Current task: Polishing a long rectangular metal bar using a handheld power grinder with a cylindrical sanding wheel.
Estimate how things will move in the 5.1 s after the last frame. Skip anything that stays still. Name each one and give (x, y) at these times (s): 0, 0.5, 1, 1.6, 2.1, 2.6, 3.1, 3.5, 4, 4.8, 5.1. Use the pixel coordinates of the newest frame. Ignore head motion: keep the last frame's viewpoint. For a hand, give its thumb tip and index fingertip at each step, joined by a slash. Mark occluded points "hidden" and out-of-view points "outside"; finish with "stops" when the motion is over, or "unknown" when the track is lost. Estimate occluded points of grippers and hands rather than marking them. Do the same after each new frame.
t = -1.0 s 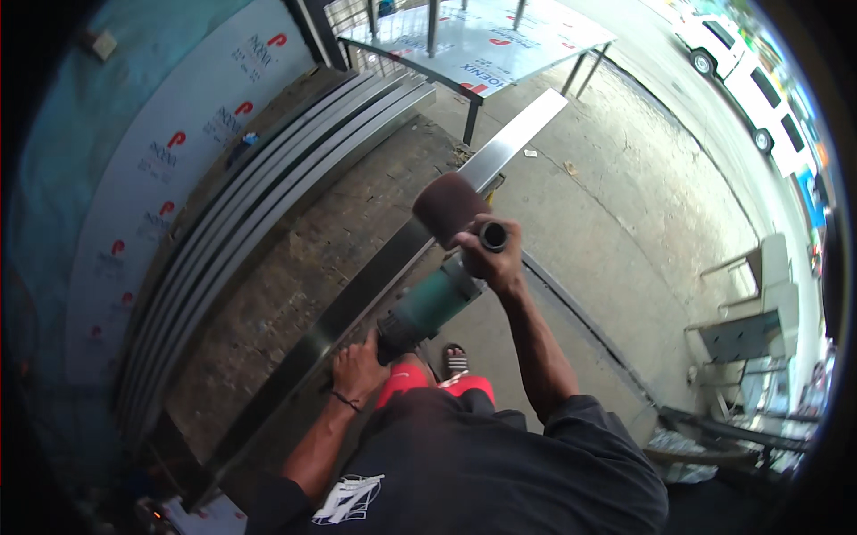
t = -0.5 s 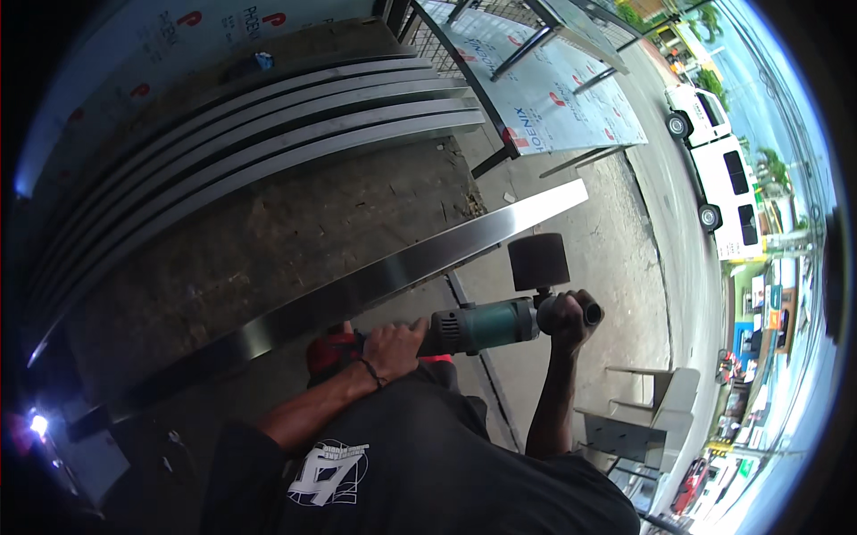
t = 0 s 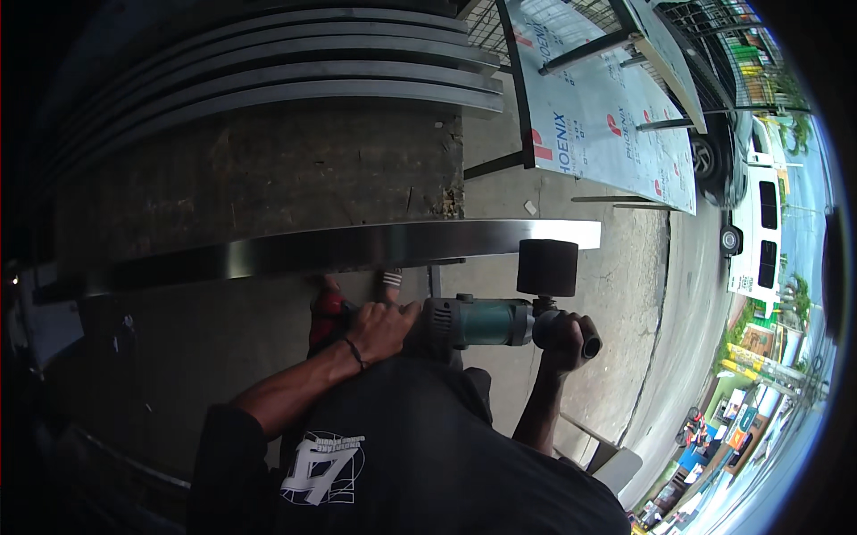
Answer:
green power grinder with cylindrical sanding wheel: (495, 322) (511, 306) (502, 304) (509, 307) (506, 301) (499, 298) (480, 311) (501, 299) (504, 302) (500, 306) (485, 303)
left hand: (393, 325)/(411, 296) (410, 315)/(423, 291) (407, 314)/(418, 294) (412, 310)/(424, 290) (415, 306)/(427, 288) (408, 303)/(421, 285) (384, 312)/(395, 293) (415, 303)/(426, 282) (412, 304)/(425, 280) (412, 309)/(425, 284) (398, 304)/(410, 285)
right hand: (572, 315)/(568, 330) (581, 299)/(578, 312) (572, 296)/(571, 308) (577, 295)/(576, 311) (572, 295)/(568, 303) (559, 300)/(559, 302) (526, 313)/(531, 314) (560, 295)/(560, 307) (561, 301)/(560, 311) (555, 307)/(556, 314) (539, 308)/(541, 313)

